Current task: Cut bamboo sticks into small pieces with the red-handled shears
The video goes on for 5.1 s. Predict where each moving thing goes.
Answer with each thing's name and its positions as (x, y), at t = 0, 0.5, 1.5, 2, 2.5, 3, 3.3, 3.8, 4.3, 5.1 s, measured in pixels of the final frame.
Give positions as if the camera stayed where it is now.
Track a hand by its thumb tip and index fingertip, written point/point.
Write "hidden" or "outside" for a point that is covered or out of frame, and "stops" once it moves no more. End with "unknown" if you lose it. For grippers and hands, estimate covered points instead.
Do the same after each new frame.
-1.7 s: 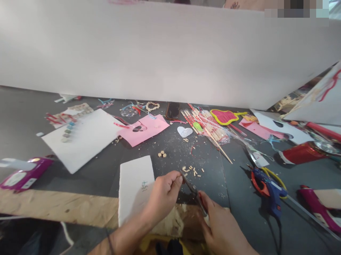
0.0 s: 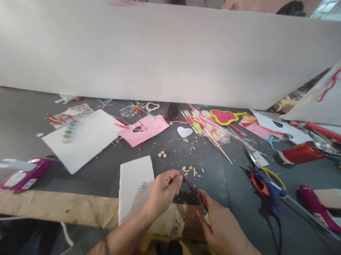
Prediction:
red-handled pruning shears: (198, 196) (198, 198) (225, 180) (225, 180) (225, 180) (225, 180) (226, 180) (242, 176) (211, 195) (202, 193)
short bamboo stick: (181, 174) (184, 177) (178, 177) (179, 180) (187, 185) (192, 190) (187, 185) (186, 184) (181, 176) (176, 178)
left hand: (181, 175)/(180, 188) (184, 174)/(185, 184) (178, 176)/(180, 178) (181, 180)/(183, 183) (190, 186)/(188, 193) (193, 189)/(191, 196) (189, 183)/(187, 191) (188, 182)/(185, 190) (184, 175)/(180, 181) (181, 179)/(177, 187)
right hand: (202, 210)/(198, 191) (199, 209)/(192, 202) (208, 179)/(202, 173) (193, 180)/(188, 183) (199, 186)/(196, 180) (200, 192)/(194, 193) (225, 187)/(226, 181) (238, 188)/(235, 183) (219, 221)/(206, 194) (219, 215)/(203, 199)

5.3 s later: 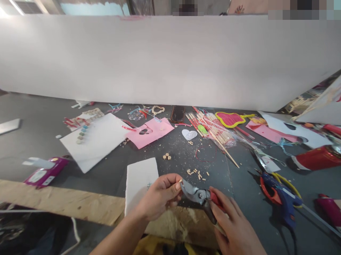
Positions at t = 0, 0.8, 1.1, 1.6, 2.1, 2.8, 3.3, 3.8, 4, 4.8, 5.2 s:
red-handled pruning shears: (206, 198) (207, 196) (206, 198) (210, 198) (210, 198) (216, 188) (213, 187) (213, 185) (211, 187) (254, 192) (257, 195)
short bamboo stick: (180, 181) (180, 182) (180, 184) (182, 181) (181, 181) (194, 191) (201, 197) (201, 197) (201, 199) (230, 189) (231, 190)
left hand: (182, 183)/(180, 190) (185, 183)/(181, 190) (185, 184)/(180, 191) (187, 184)/(182, 188) (188, 183)/(183, 188) (202, 191)/(197, 200) (205, 198)/(203, 208) (206, 196)/(201, 209) (202, 199)/(202, 211) (161, 178)/(162, 171) (159, 178)/(161, 171)
right hand: (224, 223)/(206, 202) (224, 216)/(211, 204) (223, 215)/(210, 204) (226, 222)/(211, 203) (229, 218)/(214, 205) (209, 202)/(207, 196) (206, 198)/(204, 200) (206, 198)/(204, 200) (207, 200)/(203, 200) (242, 197)/(238, 189) (244, 200)/(239, 192)

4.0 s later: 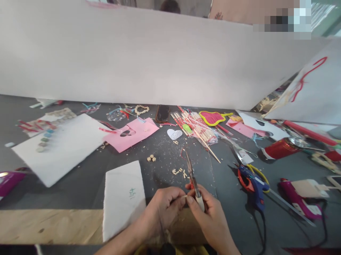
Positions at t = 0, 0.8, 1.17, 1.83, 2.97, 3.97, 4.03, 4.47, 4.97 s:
red-handled pruning shears: (194, 184) (232, 183) (234, 186) (227, 184) (223, 185) (197, 180) stops
short bamboo stick: (184, 197) (212, 183) (213, 184) (207, 184) (204, 187) (189, 191) (189, 192) stops
left hand: (186, 196)/(186, 208) (144, 181)/(146, 173) (142, 181)/(145, 173) (140, 186)/(146, 179) (146, 186)/(148, 182) (187, 191)/(189, 198) stops
right hand: (190, 197)/(187, 198) (222, 189)/(219, 183) (223, 192)/(220, 185) (217, 191)/(216, 182) (214, 193)/(213, 191) (191, 192)/(189, 191) (192, 192)/(189, 190) (190, 196)/(188, 189) (192, 194)/(190, 192)

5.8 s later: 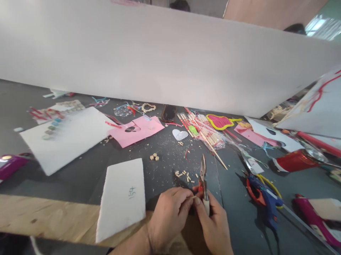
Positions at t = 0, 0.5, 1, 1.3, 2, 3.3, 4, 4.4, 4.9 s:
red-handled pruning shears: (204, 187) (203, 188) (202, 189) (203, 188) (203, 188) (231, 188) stops
short bamboo stick: (192, 198) (191, 200) (190, 200) (189, 199) (190, 200) (180, 205) (185, 156) (147, 185) (142, 198)
small cut bamboo piece: hidden hidden hidden hidden hidden hidden (197, 174) (216, 196) (251, 196)
left hand: (191, 198)/(193, 206) (187, 199)/(190, 207) (187, 199)/(191, 207) (188, 199)/(193, 204) (188, 198)/(192, 204) (184, 207)/(181, 214) (186, 156)/(184, 164) (147, 183)/(149, 189) (142, 198)/(143, 201)
right hand: (195, 200)/(194, 193) (196, 199)/(194, 195) (194, 200)/(192, 194) (194, 200)/(193, 192) (193, 199)/(192, 196) (202, 182)/(198, 176) (199, 175)/(197, 176) (216, 199)/(216, 197) (248, 195)/(246, 196)

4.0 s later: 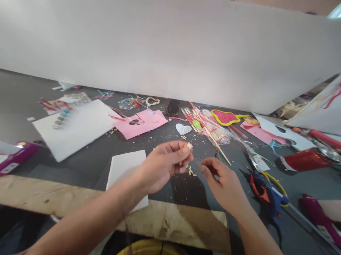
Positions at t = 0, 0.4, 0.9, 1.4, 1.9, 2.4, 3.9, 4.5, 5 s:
short bamboo stick: (189, 147) (151, 175) (146, 186) (187, 162) (185, 161) (185, 164) (182, 171) (183, 170) (180, 170)
small cut bamboo piece: (201, 166) (220, 190) (256, 192) (196, 163) (191, 166) (193, 164) (191, 168) (190, 169) (188, 168)
left hand: (190, 147)/(188, 155) (151, 173)/(152, 178) (145, 186)/(146, 189) (191, 161)/(188, 167) (188, 162)/(187, 167) (188, 163)/(186, 169) (188, 177)/(189, 172) (187, 172)/(188, 172) (186, 169)/(185, 173)
right hand: (202, 167)/(201, 169) (220, 192)/(220, 191) (254, 190)/(252, 191) (199, 161)/(197, 164) (191, 164)/(190, 169) (194, 166)/(192, 164) (193, 164)/(193, 174) (190, 166)/(191, 174) (189, 166)/(189, 174)

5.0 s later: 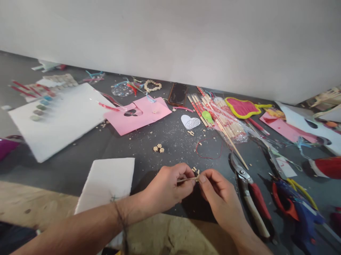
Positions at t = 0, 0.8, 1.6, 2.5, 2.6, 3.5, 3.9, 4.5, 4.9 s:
red-handled pruning shears: (248, 190) (248, 190) (248, 190) (268, 197) (306, 199) (228, 189) (223, 190) stops
short bamboo stick: (188, 179) (192, 179) (190, 166) (184, 158) (184, 156) (189, 161) (191, 164) (193, 171) (193, 173)
left hand: (195, 180)/(193, 184) (193, 179)/(192, 184) (190, 166)/(187, 172) (184, 158)/(183, 165) (183, 157)/(182, 164) (190, 160)/(187, 168) (191, 163)/(190, 171) (195, 173)/(194, 180) (194, 173)/(193, 181)
right hand: (200, 176)/(199, 185) (199, 176)/(199, 184) (207, 171)/(205, 170) (258, 202)/(257, 197) (296, 222)/(284, 201) (233, 212)/(221, 188) (227, 212)/(217, 189) (226, 212)/(217, 189) (225, 206)/(225, 184)

